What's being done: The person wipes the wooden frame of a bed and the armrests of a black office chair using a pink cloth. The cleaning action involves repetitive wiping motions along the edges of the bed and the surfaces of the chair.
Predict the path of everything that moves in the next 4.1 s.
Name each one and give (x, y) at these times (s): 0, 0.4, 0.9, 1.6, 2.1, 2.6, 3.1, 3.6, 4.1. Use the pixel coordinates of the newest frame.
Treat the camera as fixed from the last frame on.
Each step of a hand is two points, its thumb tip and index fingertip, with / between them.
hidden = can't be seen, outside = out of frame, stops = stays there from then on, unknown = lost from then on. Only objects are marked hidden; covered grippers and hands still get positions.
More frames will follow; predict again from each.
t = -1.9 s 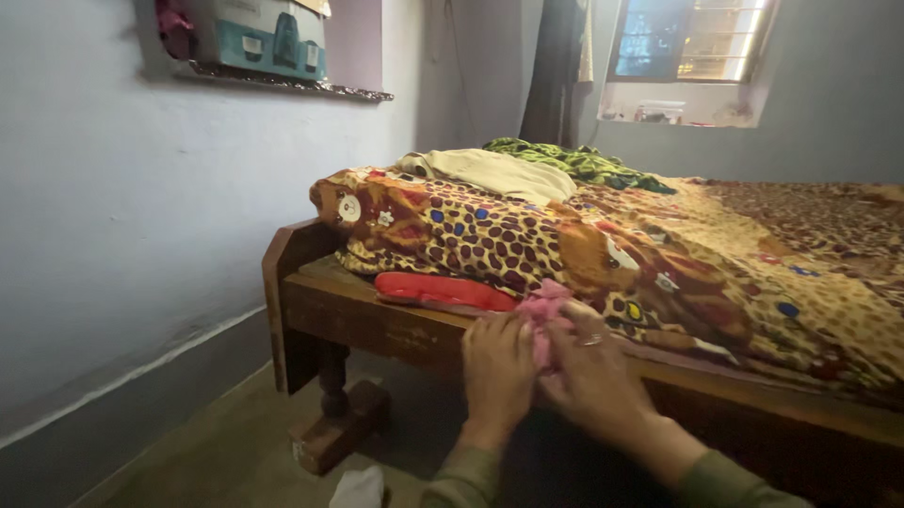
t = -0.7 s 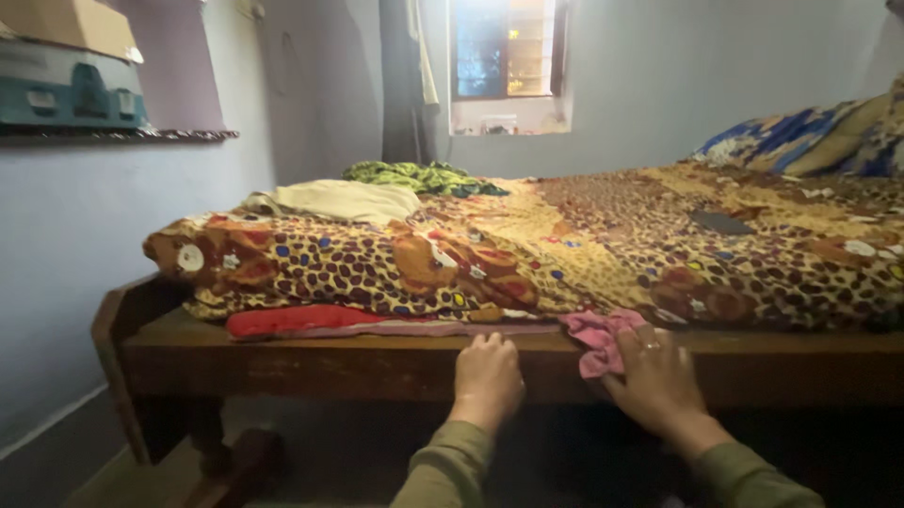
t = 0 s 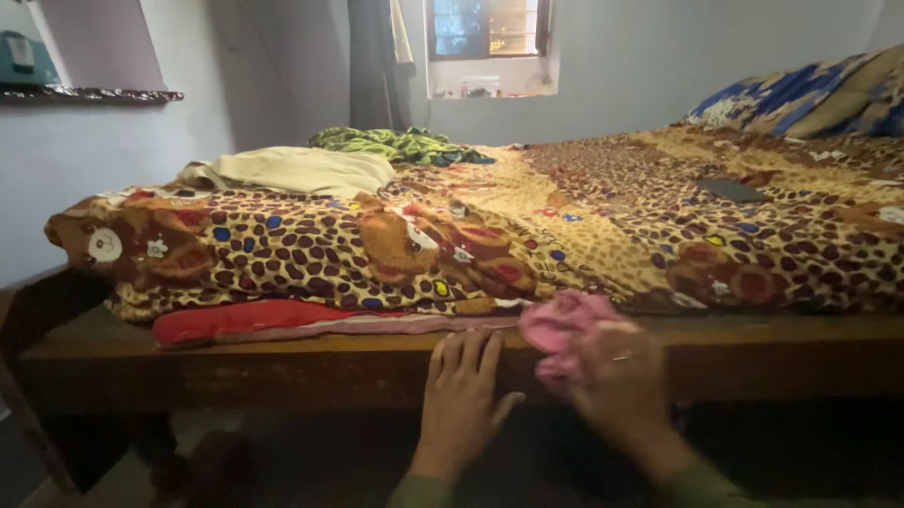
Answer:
pink cloth: (568, 333) (674, 344) (577, 362) (669, 371) (620, 367) (652, 377) (661, 373) (670, 384) (793, 374)
left hand: (517, 393)/(495, 330) (518, 380)/(495, 340) (526, 381)/(506, 339) (525, 379)/(514, 340) (527, 405)/(514, 336) (517, 417)/(518, 336) (517, 410)/(515, 336) (547, 422)/(534, 344) (647, 397)/(663, 341)
right hand: (572, 365)/(583, 344) (653, 357)/(687, 357) (575, 408)/(577, 366) (644, 405)/(688, 371) (624, 403)/(640, 359) (633, 389)/(679, 374) (653, 408)/(682, 372) (656, 390)/(700, 368) (776, 371)/(817, 368)

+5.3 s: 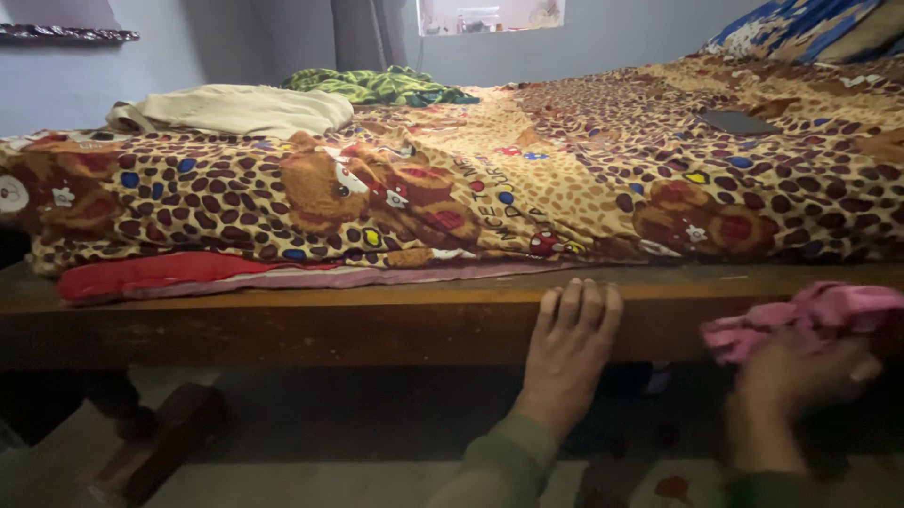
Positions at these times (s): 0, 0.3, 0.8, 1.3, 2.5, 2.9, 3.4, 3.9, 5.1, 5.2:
pink cloth: (805, 320) (688, 319) (809, 312) (697, 318) (529, 290) (343, 312) (132, 320) (267, 331) (294, 308) (333, 301)
left hand: (598, 334)/(611, 283) (595, 340)/(607, 286) (587, 343)/(607, 283) (593, 336)/(604, 284) (515, 400)/(520, 313) (348, 371)/(342, 319) (175, 323)/(115, 325) (328, 357)/(274, 324) (335, 346)/(305, 309) (353, 350)/(326, 303)
right hand: (798, 326)/(843, 311) (669, 327)/(714, 313) (810, 312)/(834, 303) (684, 327)/(713, 325) (529, 352)/(546, 309) (366, 322)/(388, 308) (291, 320)/(296, 296) (291, 308)/(306, 301) (322, 318)/(338, 291) (357, 309)/(373, 268)

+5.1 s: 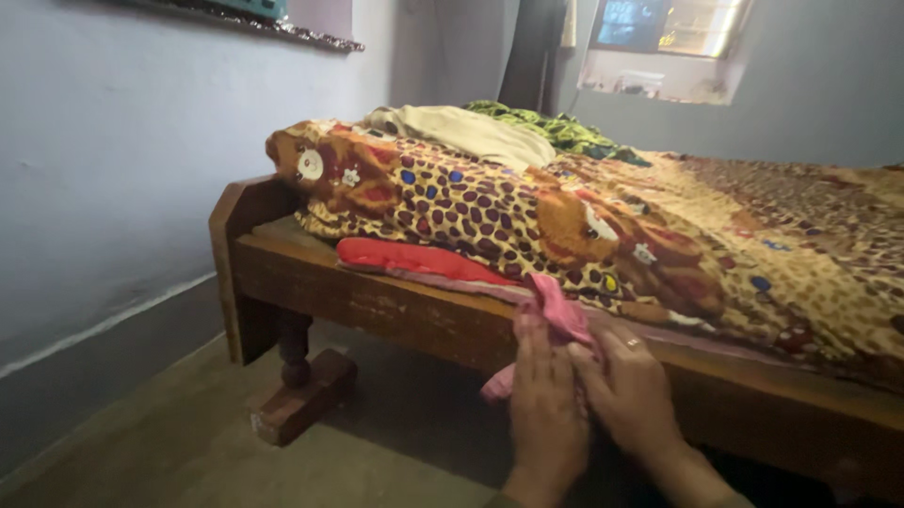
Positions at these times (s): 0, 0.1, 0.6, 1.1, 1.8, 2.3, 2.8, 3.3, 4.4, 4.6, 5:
pink cloth: (548, 327) (598, 334) (618, 357) (855, 430) outside outside outside outside outside outside outside
left hand: (583, 376)/(568, 333) (608, 387)/(603, 335) (636, 406)/(619, 317) (737, 442)/(732, 374) outside/(878, 395) outside/(880, 398) outside outside outside outside outside
right hand: (578, 346)/(587, 323) (624, 349)/(642, 314) (616, 411)/(634, 339) (898, 438)/outside outside outside outside outside outside outside outside

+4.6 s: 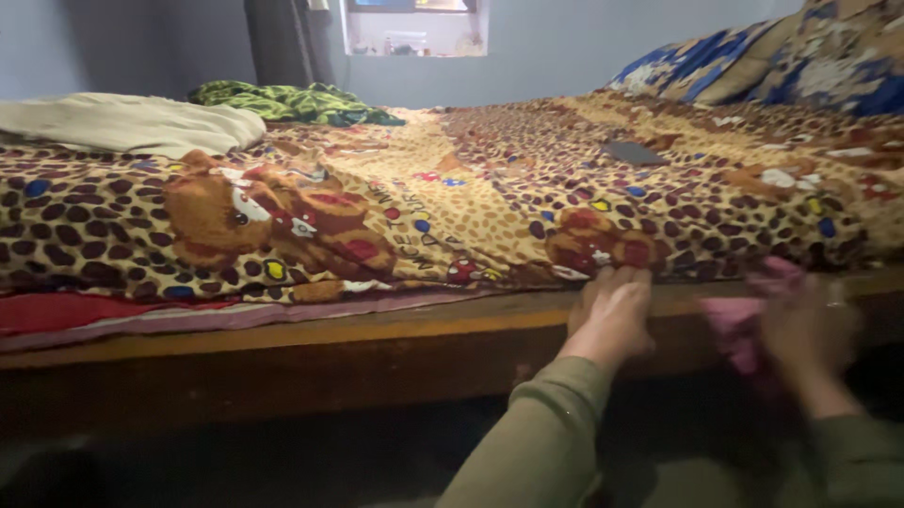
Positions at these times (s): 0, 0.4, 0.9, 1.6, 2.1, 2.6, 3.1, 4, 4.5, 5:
pink cloth: (751, 317) (720, 310) (770, 327) (756, 316) (704, 344) (756, 317) (692, 341) (714, 318) (617, 286) (562, 294)
left hand: (646, 339)/(642, 283) (647, 336)/(640, 299) (636, 351)/(650, 293) (635, 343)/(649, 283) (638, 340)/(650, 286) (631, 344)/(648, 283) (637, 350)/(645, 281) (653, 379)/(692, 283) (629, 338)/(637, 306) (575, 344)/(572, 322)
right hand: (772, 293)/(799, 293) (688, 317)/(732, 308) (803, 302)/(828, 299) (763, 298)/(812, 291) (714, 339)/(758, 343) (776, 299)/(817, 283) (703, 336)/(745, 335) (689, 305)/(702, 294) (660, 263)/(640, 259) (591, 285)/(587, 304)

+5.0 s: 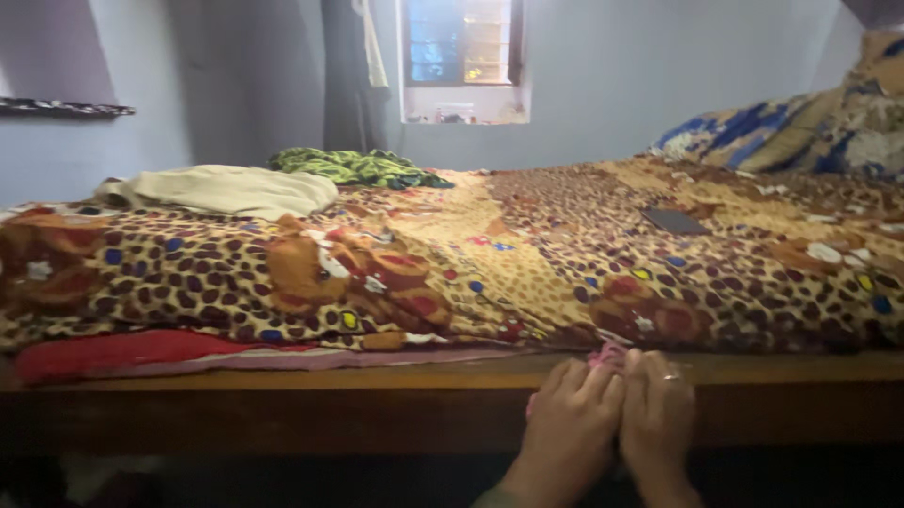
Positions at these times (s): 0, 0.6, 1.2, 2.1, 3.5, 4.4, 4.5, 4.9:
pink cloth: (606, 364) (366, 390) (108, 417) (221, 413) (821, 368) (839, 393) (848, 391) outside
left hand: (620, 416)/(617, 393) (361, 411)/(359, 376) (85, 400)/(83, 369) (239, 429)/(241, 386) (762, 387)/(760, 378) (803, 384)/(808, 360) (796, 407)/(805, 379) (776, 409)/(804, 364)
right hand: (634, 357)/(630, 375) (359, 392)/(362, 368) (119, 408)/(117, 375) (287, 420)/(275, 391) (820, 367)/(846, 368) (804, 393)/(813, 398) (823, 387)/(826, 402) outside

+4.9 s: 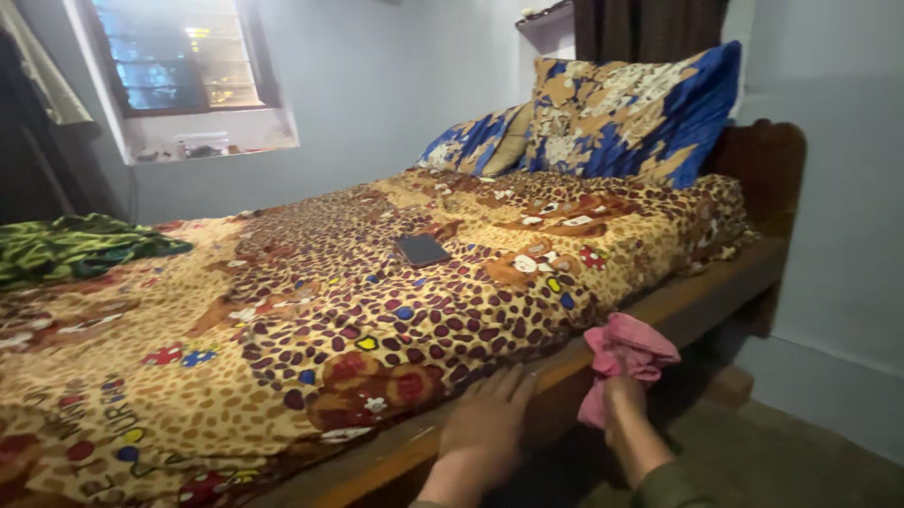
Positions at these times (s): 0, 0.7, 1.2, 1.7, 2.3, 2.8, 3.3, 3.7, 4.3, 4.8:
pink cloth: (624, 360) (571, 393) (640, 355) (758, 206) outside outside hidden hidden hidden hidden
left hand: (514, 430)/(527, 376) (547, 404)/(546, 387) (574, 394)/(586, 348) (759, 349)/(749, 328) outside outside outside outside outside outside
right hand: (619, 354)/(615, 364) (548, 390)/(550, 390) (637, 338)/(634, 336) (765, 233)/(787, 198) outside outside unknown

